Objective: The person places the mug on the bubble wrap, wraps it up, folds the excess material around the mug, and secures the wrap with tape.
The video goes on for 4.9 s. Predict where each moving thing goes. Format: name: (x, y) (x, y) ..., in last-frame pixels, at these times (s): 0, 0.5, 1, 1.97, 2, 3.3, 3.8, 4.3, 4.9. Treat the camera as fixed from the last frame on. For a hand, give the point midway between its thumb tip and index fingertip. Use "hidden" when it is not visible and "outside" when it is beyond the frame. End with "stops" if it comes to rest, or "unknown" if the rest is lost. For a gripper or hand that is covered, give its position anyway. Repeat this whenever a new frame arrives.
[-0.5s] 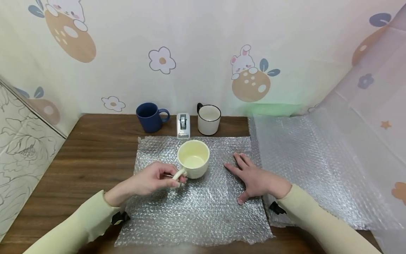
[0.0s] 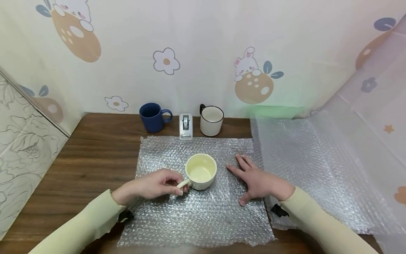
left hand: (188, 195) (187, 195) (187, 195) (186, 195) (186, 194) (186, 193) (158, 142) (159, 150) (180, 146)
right hand: (240, 184) (247, 149) (252, 147) (219, 160) (217, 162) (210, 181) stops

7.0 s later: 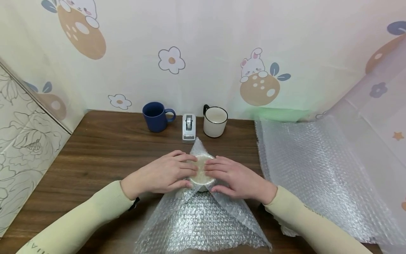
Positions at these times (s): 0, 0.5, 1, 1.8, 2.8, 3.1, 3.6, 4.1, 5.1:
clear bubble wrap sheet: (200, 201) (200, 201) (200, 202) (201, 201) (207, 199) stops
left hand: (201, 181) (200, 184) (201, 184) (184, 186) (193, 187) (199, 192) (191, 214) (196, 192) (205, 158)

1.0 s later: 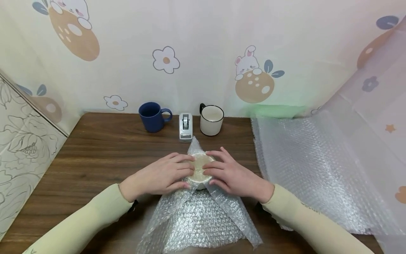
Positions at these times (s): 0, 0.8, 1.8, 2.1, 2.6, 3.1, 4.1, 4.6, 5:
clear bubble wrap sheet: (198, 200) (198, 199) (204, 197) (204, 197) (204, 198) (205, 196) stops
left hand: (198, 182) (181, 185) (190, 186) (196, 190) (188, 212) (193, 190) (201, 156) (202, 161) (200, 157)

